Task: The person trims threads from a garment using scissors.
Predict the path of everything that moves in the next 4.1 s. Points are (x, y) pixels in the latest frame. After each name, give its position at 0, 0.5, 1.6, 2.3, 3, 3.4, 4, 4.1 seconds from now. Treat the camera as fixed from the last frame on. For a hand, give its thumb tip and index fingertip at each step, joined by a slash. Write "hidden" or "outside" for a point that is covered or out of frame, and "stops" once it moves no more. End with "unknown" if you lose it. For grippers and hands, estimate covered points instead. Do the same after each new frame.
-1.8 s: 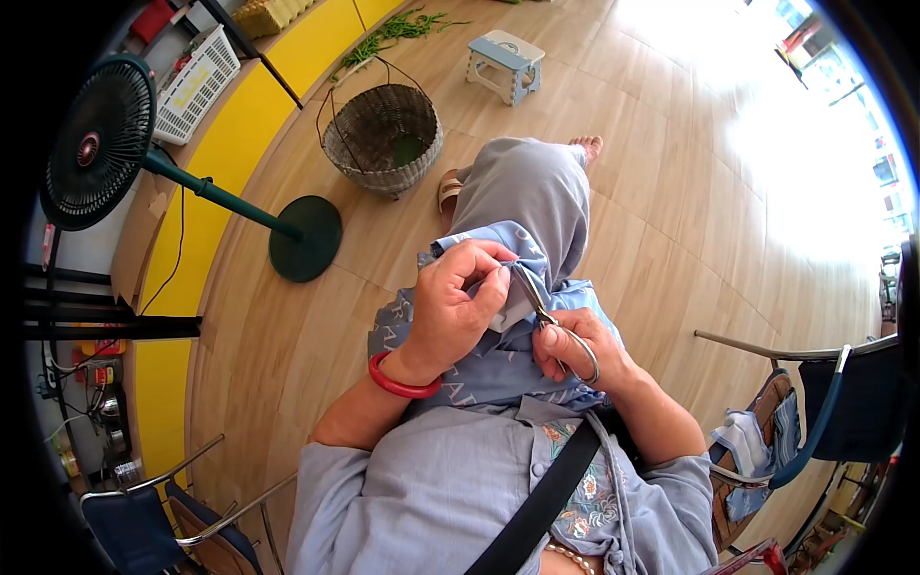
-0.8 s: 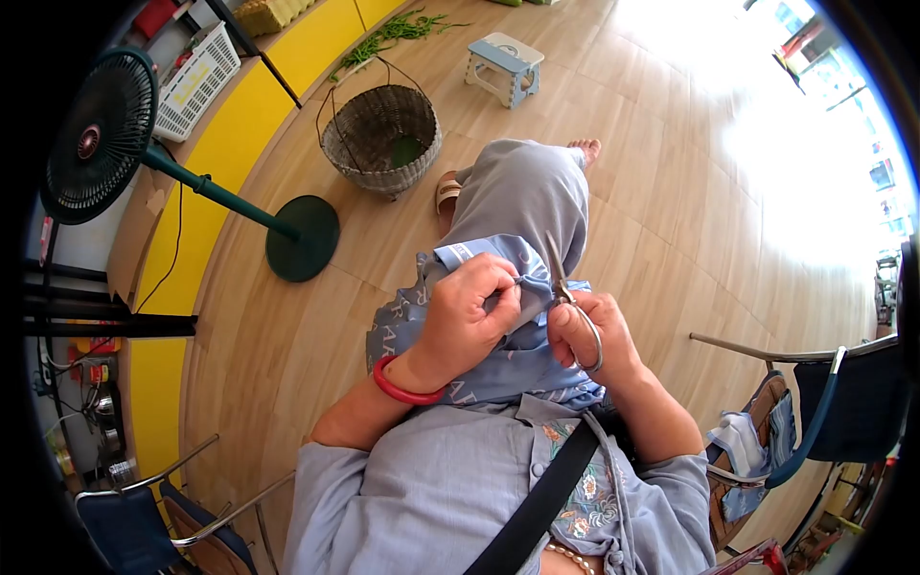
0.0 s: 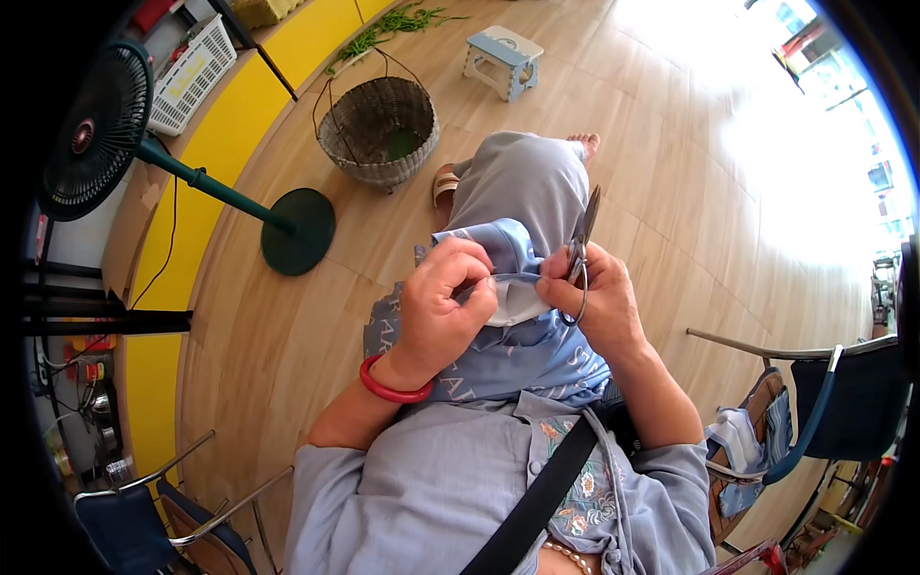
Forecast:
metal scissors: (578, 253) (567, 264) (559, 337) (550, 330) (567, 282) (574, 261) (560, 274) (566, 265)
left hand: (482, 283)/(483, 282) (512, 287)/(498, 272) (506, 286)/(508, 286) (509, 290)/(509, 290) (509, 295)/(508, 296) (479, 290)/(477, 292) (493, 295)/(493, 287) (489, 293)/(492, 290)
right hand: (540, 282)/(551, 278) (529, 295)/(540, 288) (566, 337)/(568, 386) (541, 339)/(556, 375) (529, 296)/(556, 281) (539, 297)/(550, 291) (528, 309)/(540, 302) (533, 299)/(544, 292)

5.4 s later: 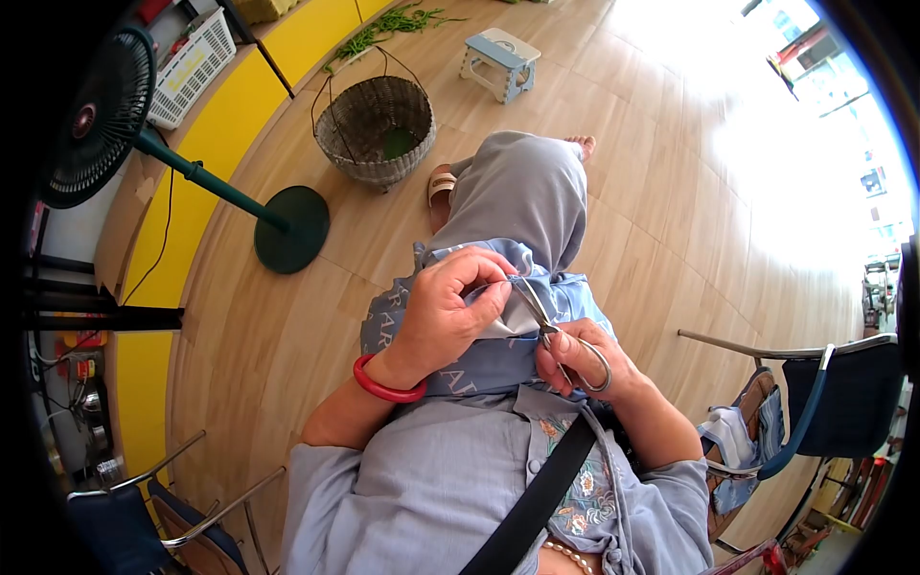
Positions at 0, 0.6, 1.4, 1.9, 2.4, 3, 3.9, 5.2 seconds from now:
metal scissors: (548, 329) (550, 317) (563, 269) (559, 272) (581, 263) (545, 332) (538, 332) (561, 278)
left hand: (503, 287)/(502, 290) (500, 291)/(498, 291) (490, 293)/(486, 293) (505, 303)/(493, 292) (501, 292)/(500, 292) (497, 289)/(498, 289) (497, 293)/(494, 291) (486, 301)/(486, 276)
right hand: (552, 331)/(553, 378) (532, 331)/(549, 366) (528, 296)/(547, 290) (524, 299)/(537, 292) (542, 282)/(556, 289) (550, 336)/(555, 379) (518, 349)/(532, 372) (525, 308)/(532, 298)

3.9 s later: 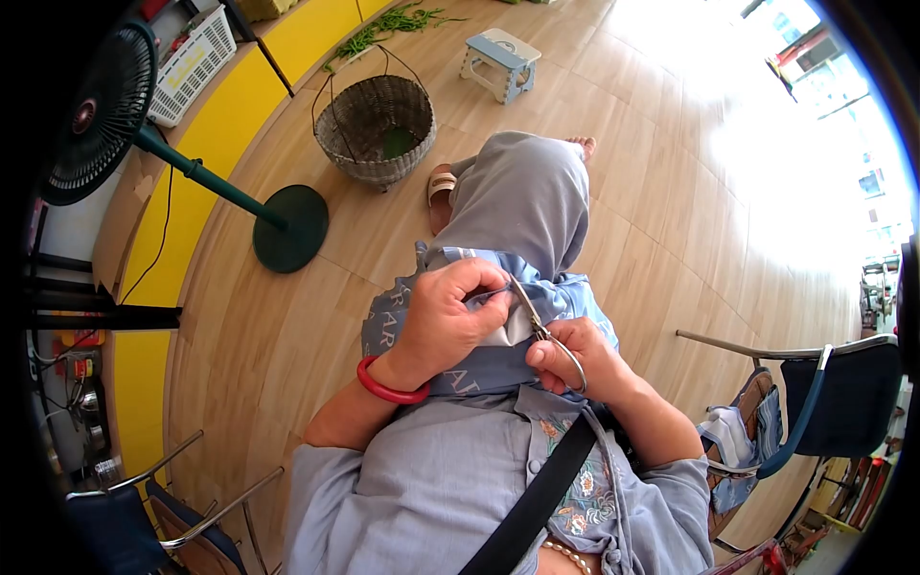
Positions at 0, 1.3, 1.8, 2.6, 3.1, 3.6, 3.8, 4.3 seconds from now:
metal scissors: (542, 332) (566, 278) (568, 275) (550, 341) (540, 337) (534, 335) (533, 334) (593, 318)
right hand: (523, 348)/(536, 372) (530, 308)/(537, 298) (537, 294)/(544, 287) (562, 331)/(555, 392) (543, 333)/(548, 390) (528, 339)/(540, 387) (522, 345)/(538, 384) (537, 347)/(565, 340)

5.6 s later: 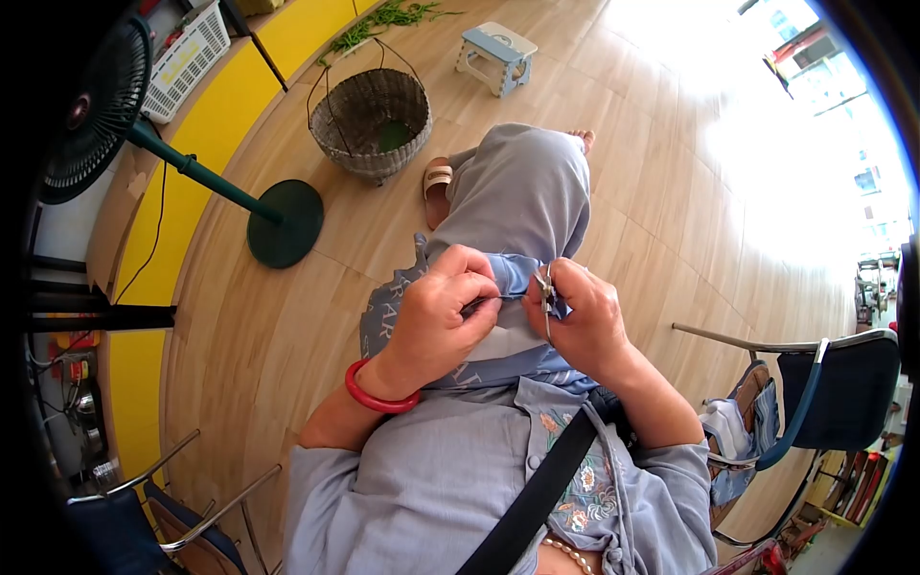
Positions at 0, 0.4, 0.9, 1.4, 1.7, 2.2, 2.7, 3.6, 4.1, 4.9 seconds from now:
metal scissors: (548, 293) (583, 274) (543, 344) (536, 339) (534, 337) (592, 316) (549, 282) (554, 301) (545, 319) (582, 293)
blue garment with white lettering: (499, 335) (499, 331) (502, 335) (500, 336) (501, 337) (505, 332) (497, 329) (480, 327) (486, 332) (498, 324)
left hand: (494, 300)/(492, 293) (491, 297)/(496, 293) (492, 295)/(494, 289) (491, 294)/(492, 288) (492, 295)/(493, 289) (491, 296)/(493, 291) (477, 289)/(479, 288) (425, 280)/(426, 266) (481, 281)/(499, 294) (482, 288)/(501, 253)
right hand: (529, 298)/(543, 291) (540, 299)/(560, 297) (548, 345)/(548, 394) (530, 346)/(542, 388) (516, 351)/(531, 382) (541, 358)/(563, 351) (518, 306)/(538, 295) (520, 317)/(538, 305) (517, 335)/(530, 316) (540, 309)/(561, 303)

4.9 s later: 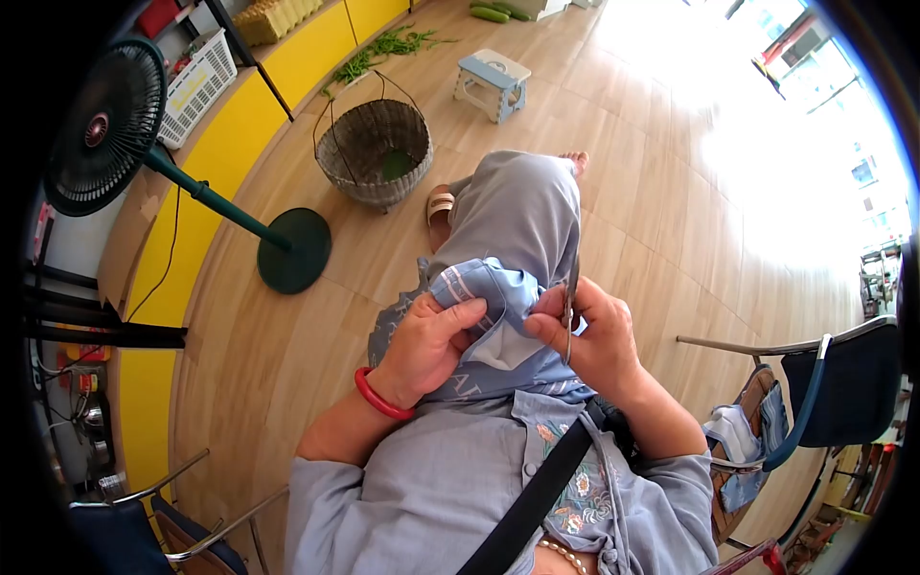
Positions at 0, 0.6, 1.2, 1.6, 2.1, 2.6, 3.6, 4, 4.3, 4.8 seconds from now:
metal scissors: (569, 303) (556, 273) (546, 280) (544, 278) (571, 319) (540, 346) (560, 337) (560, 288) (571, 275) (565, 281)
left hand: (477, 302)/(494, 271) (490, 319)/(504, 294) (514, 325)/(496, 303) (497, 313)/(490, 311) (495, 305)/(494, 302) (496, 304)/(497, 298) (502, 308)/(500, 305) (506, 309)/(502, 307) (492, 306)/(488, 304) (504, 310)/(497, 300)
right hand: (530, 320)/(550, 313) (518, 311)/(538, 298) (511, 312)/(530, 302) (518, 306)/(530, 302) (575, 322)/(556, 365) (539, 348)/(546, 395) (530, 360)/(545, 371) (521, 312)/(549, 298) (531, 307)/(549, 301) (527, 313)/(544, 305)

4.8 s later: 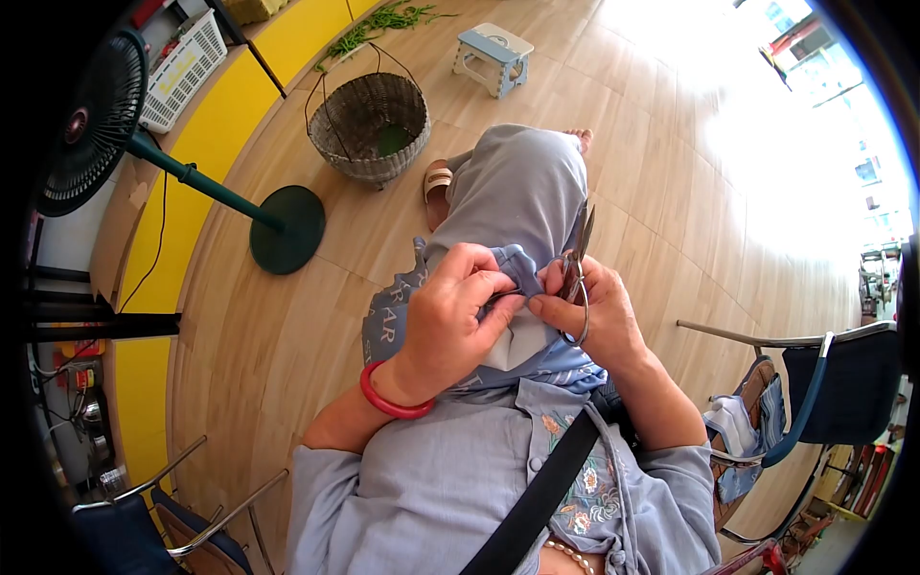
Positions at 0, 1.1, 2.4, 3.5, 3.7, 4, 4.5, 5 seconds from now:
metal scissors: (575, 269) (554, 343) (546, 338) (579, 265) (580, 270) (575, 269) (557, 355) (547, 341)
left hand: (508, 299)/(501, 288) (506, 299)/(504, 300) (506, 299)/(504, 300) (493, 296)/(492, 295) (494, 302)/(493, 304) stops
right hand: (534, 302)/(551, 294) (554, 345)/(562, 389) (522, 358)/(545, 375) (537, 296)/(554, 292) (540, 304)/(562, 293) (539, 301)/(558, 295) (563, 353)/(563, 411) (544, 344)/(554, 394)

